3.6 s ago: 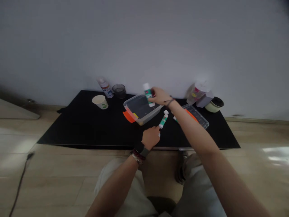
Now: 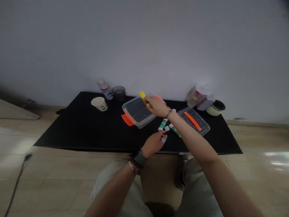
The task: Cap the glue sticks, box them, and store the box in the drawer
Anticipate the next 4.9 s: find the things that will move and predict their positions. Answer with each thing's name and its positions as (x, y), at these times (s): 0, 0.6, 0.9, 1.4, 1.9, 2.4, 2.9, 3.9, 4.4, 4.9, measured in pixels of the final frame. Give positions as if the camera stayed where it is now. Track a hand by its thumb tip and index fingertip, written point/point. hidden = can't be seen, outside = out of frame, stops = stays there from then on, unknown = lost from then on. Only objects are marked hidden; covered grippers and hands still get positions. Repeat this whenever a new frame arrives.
yellow glue stick: (144, 99) (169, 136) (177, 150) (171, 143) (156, 123) (159, 124) (161, 127) stops
yellow glue stick cap: (142, 95) (163, 121) (181, 143) (201, 122) (181, 123) stops
left hand: (166, 137)/(168, 134) (174, 137)/(172, 136) (183, 144)/(182, 152) (171, 138)/(172, 145) (155, 127)/(152, 124) (157, 127)/(155, 121) (165, 214)/(165, 202) (152, 118)/(156, 132) (155, 116)/(159, 131) (166, 133)/(164, 135)
right hand: (145, 107)/(143, 100) (172, 130)/(171, 130) (178, 137)/(185, 143) (201, 120)/(200, 125) (187, 123)/(188, 119) (190, 129)/(189, 127) outside (193, 120)/(189, 134) (192, 121)/(188, 134) (177, 132)/(178, 129)

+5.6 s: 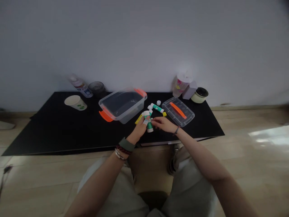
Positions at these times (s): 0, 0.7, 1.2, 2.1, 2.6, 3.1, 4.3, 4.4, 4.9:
green and white glue stick: (148, 122) (145, 122) (149, 122) (152, 126) (153, 126) (153, 128) (123, 100) (121, 98) (122, 109)
white glue stick cap: (154, 119) (156, 118) (157, 116) hidden hidden hidden hidden (117, 90) (116, 98)
left hand: (150, 116)/(151, 117) (150, 119)/(148, 121) (153, 123)/(152, 121) (156, 126)/(155, 124) (159, 125)/(157, 125) (158, 128)/(156, 129) unknown
right hand: (151, 121)/(151, 123) (155, 120)/(155, 117) (157, 118)/(156, 115) (155, 114)/(154, 118) (155, 114)/(155, 118) (155, 117)/(156, 121) (155, 117)/(156, 115) (155, 118)/(156, 115) (153, 120)/(155, 116)

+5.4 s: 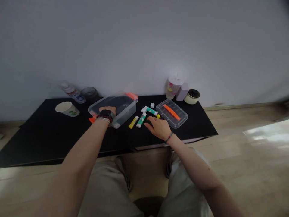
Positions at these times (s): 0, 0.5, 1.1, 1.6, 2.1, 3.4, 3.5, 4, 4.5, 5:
green and white glue stick: (141, 120) (141, 120) (145, 120) (144, 125) (135, 121) (139, 129) (140, 130) (145, 130) stops
white glue stick cap: (144, 110) (144, 110) (144, 110) (144, 110) hidden (147, 118) (148, 121) hidden hidden hidden
white glue stick cap: (108, 110) (108, 116) stops
left hand: (116, 113)/(114, 111) (139, 117)/(140, 116) (143, 124)/(144, 120) (142, 129)/(141, 125) (136, 123)/(134, 122) (144, 121)/(148, 126) (144, 123)/(149, 129) (151, 130)/(148, 133) (149, 130)/(151, 133) (151, 131)/(152, 132)
right hand: (144, 123)/(148, 120) (154, 114)/(157, 115) (160, 113)/(162, 114) (155, 113)/(157, 114) (143, 114)/(140, 112) (148, 118)/(147, 115) (149, 118)/(149, 119) (150, 118)/(149, 123) (147, 119)/(149, 126) (146, 120)/(149, 125)

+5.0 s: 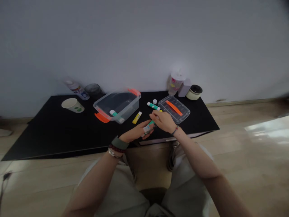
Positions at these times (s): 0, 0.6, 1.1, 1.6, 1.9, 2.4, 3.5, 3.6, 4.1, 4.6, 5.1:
green and white glue stick: (154, 106) (154, 106) (154, 106) (154, 106) (154, 106) (154, 106) (154, 106) (153, 106) (149, 104) (145, 109) (143, 111)
green and white glue stick: (149, 125) (150, 125) (151, 123) (118, 99) (122, 108) hidden (119, 113) stops
white glue stick cap: hidden hidden hidden (110, 92) (120, 101) hidden (115, 109) stops
left hand: (156, 124)/(156, 126) (155, 123)/(157, 126) (154, 125)/(154, 122) (119, 98)/(110, 87) (124, 106)/(121, 100) (121, 112)/(117, 110) (146, 114)/(147, 112) (144, 117)/(145, 116) (146, 115)/(147, 115) (149, 106)/(149, 108) (148, 111)/(145, 112)
right hand: (151, 115)/(153, 120) (151, 113)/(153, 119) (151, 114)/(153, 116) (149, 115)/(149, 111) (150, 115)/(149, 111) (151, 114)/(151, 111) (161, 104)/(161, 104) (158, 107)/(158, 105) (151, 107)/(154, 105) (152, 106)/(152, 109) (155, 103)/(155, 98)

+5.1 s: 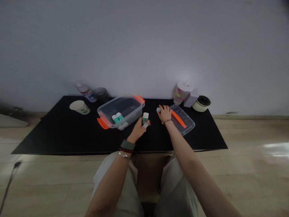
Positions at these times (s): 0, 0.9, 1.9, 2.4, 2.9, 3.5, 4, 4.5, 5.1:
green and white glue stick: (145, 120) (148, 122) (151, 126) (148, 127) (149, 129) (150, 126) (135, 105) (126, 114) hidden
white glue stick cap: (158, 110) (154, 116) hidden hidden hidden hidden (135, 98) (125, 106) hidden
left hand: (150, 121)/(147, 121) (152, 125)/(150, 125) (152, 127)/(151, 124) (153, 128)/(151, 130) (155, 127)/(153, 130) (154, 127)/(153, 125) (139, 105)/(137, 102) (130, 112)/(125, 105) unknown
right hand: (159, 112)/(159, 106) (153, 116)/(153, 113) (153, 115)/(152, 119) (150, 116)/(150, 122) (152, 116)/(151, 121) (152, 115)/(152, 120) (158, 111)/(154, 111) (153, 112)/(153, 115) (153, 111)/(154, 114)

